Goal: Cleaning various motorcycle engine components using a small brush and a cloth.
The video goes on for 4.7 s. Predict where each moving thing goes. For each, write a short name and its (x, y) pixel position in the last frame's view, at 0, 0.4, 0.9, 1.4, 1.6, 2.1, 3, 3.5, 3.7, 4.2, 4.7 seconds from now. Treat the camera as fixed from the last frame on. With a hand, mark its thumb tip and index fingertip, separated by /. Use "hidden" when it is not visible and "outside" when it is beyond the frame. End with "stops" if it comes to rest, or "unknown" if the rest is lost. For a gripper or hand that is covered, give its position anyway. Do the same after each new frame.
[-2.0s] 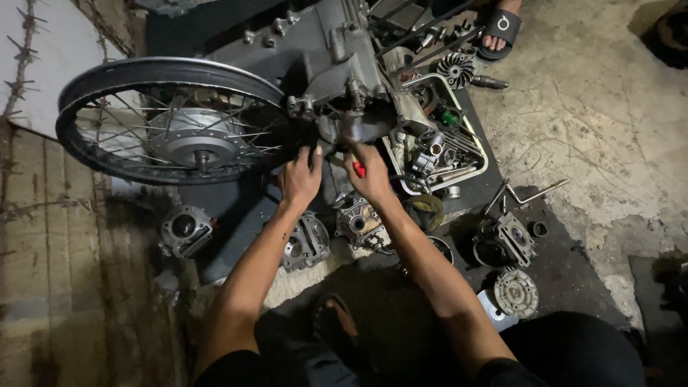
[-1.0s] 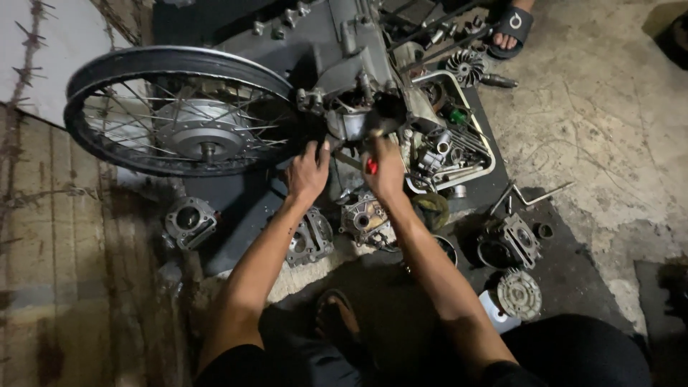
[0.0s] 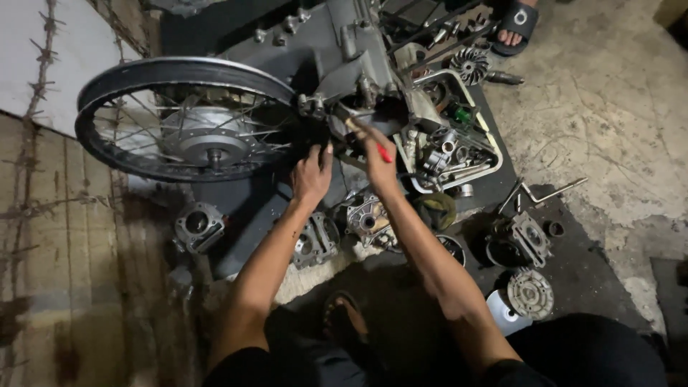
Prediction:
small brush with red-tipped wooden handle: (365, 134) (369, 145) (363, 159) (392, 176) (429, 180) (418, 168) (396, 168) (369, 151) (389, 143) (393, 139) (367, 148)
right hand: (361, 134)/(354, 121) (371, 145)/(359, 138) (364, 165)/(365, 152) (389, 177)/(383, 168) (425, 180)/(422, 166) (423, 167)/(416, 155) (393, 166)/(391, 154) (363, 153)/(361, 140) (382, 144)/(381, 123) (387, 140)/(392, 119) (358, 145)/(358, 117)

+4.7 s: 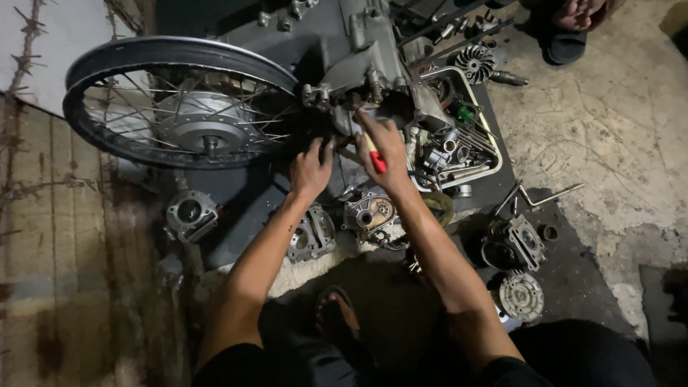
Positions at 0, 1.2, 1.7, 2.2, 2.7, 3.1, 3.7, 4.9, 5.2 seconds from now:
small brush with red-tipped wooden handle: (369, 142) (376, 128) (376, 131) (374, 136) (383, 133) (405, 154) (440, 117) (456, 101) (451, 97)
left hand: (329, 147)/(322, 142) (332, 143)/(323, 140) (331, 143)/(322, 142) (331, 145)/(323, 141) (329, 145)/(322, 140) (322, 144)/(319, 136) (312, 145)/(311, 140) (317, 138)/(313, 134) (322, 140)/(313, 133)
right hand: (360, 139)/(360, 110) (370, 130)/(372, 106) (371, 132)/(367, 112) (369, 142)/(370, 123) (376, 145)/(379, 129) (403, 156)/(400, 145) (443, 109)/(442, 105) (460, 93)/(449, 91) (450, 85)/(446, 88)

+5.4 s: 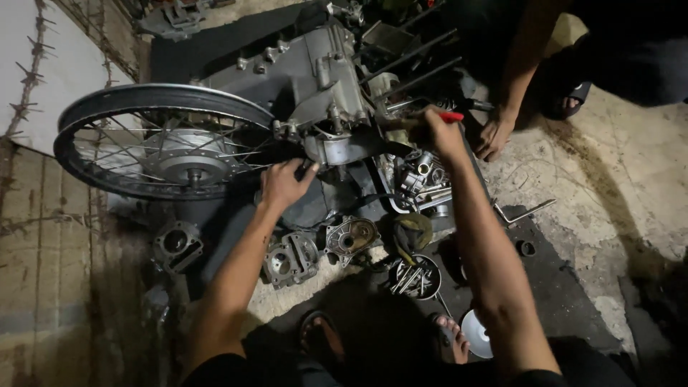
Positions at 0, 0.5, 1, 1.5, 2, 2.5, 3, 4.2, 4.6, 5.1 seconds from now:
right hand: (413, 108)/(421, 113) (414, 111)/(406, 112) (422, 123)/(410, 124) (425, 126)/(413, 127) (422, 127)/(411, 125) (419, 127)/(411, 129) stops

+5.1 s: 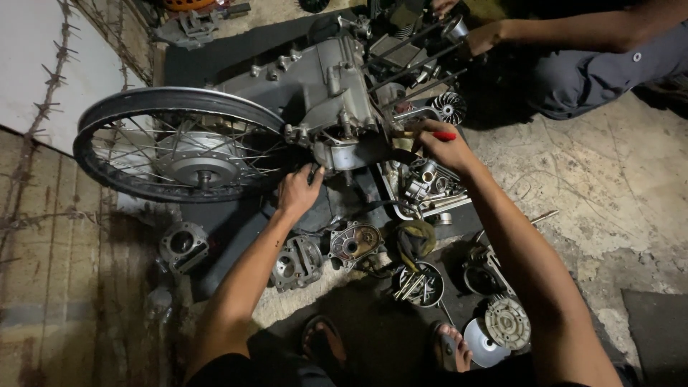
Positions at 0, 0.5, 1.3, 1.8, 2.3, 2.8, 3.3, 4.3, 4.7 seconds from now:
small brush with red-tipped wooden handle: (419, 134) (426, 132) (376, 161) (354, 179) (358, 179) (373, 168) (355, 164) (371, 168) (367, 167)
right hand: (417, 138)/(410, 139) (417, 136)/(414, 139) (376, 173)/(379, 158) (356, 200)/(355, 170) (356, 195)/(358, 171) (372, 167)/(367, 166) (356, 167)/(351, 163) (370, 164)/(367, 172) (368, 170)/(364, 172)

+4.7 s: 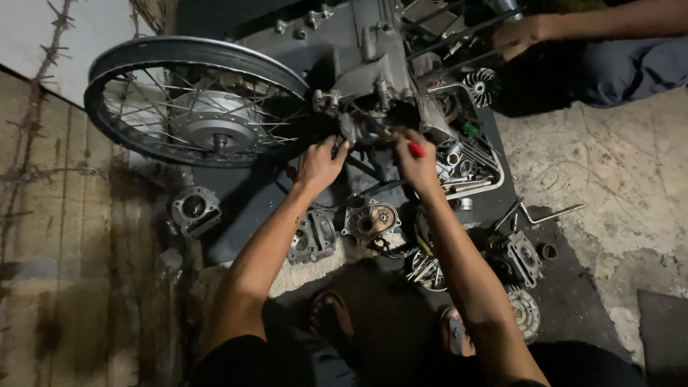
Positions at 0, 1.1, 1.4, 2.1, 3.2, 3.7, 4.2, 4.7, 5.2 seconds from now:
small brush with red-tipped wooden handle: (396, 139) (404, 157) (403, 161) (396, 164) (386, 152) (379, 162) (369, 154) (385, 147) (383, 144)
right hand: (397, 142)/(392, 144) (399, 158)/(398, 154) (401, 165)/(396, 164) (394, 165)/(388, 161) (382, 162)/(381, 149) (376, 165)/(373, 155) (365, 163)/(364, 143) (380, 151)/(374, 146) (382, 151)/(377, 144)

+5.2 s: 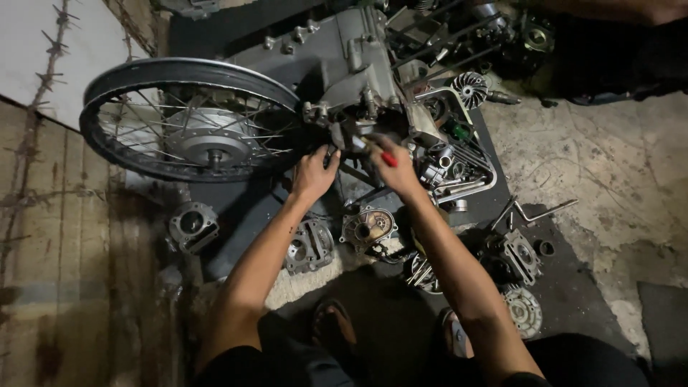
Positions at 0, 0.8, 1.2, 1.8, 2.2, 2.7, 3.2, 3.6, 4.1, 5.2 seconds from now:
small brush with red-tipped wooden handle: (373, 148) (368, 149) (374, 147) (386, 152) (382, 154) (375, 150) (371, 161) (374, 162) (388, 153) (386, 163)
right hand: (372, 155)/(368, 149) (367, 155)/(365, 148) (374, 154)/(368, 154) (380, 156)/(375, 162) (379, 154)/(374, 160) (375, 155)/(368, 153) (371, 159)/(367, 160) (374, 162)/(371, 164) (383, 149)/(378, 154) (385, 157)/(380, 161)

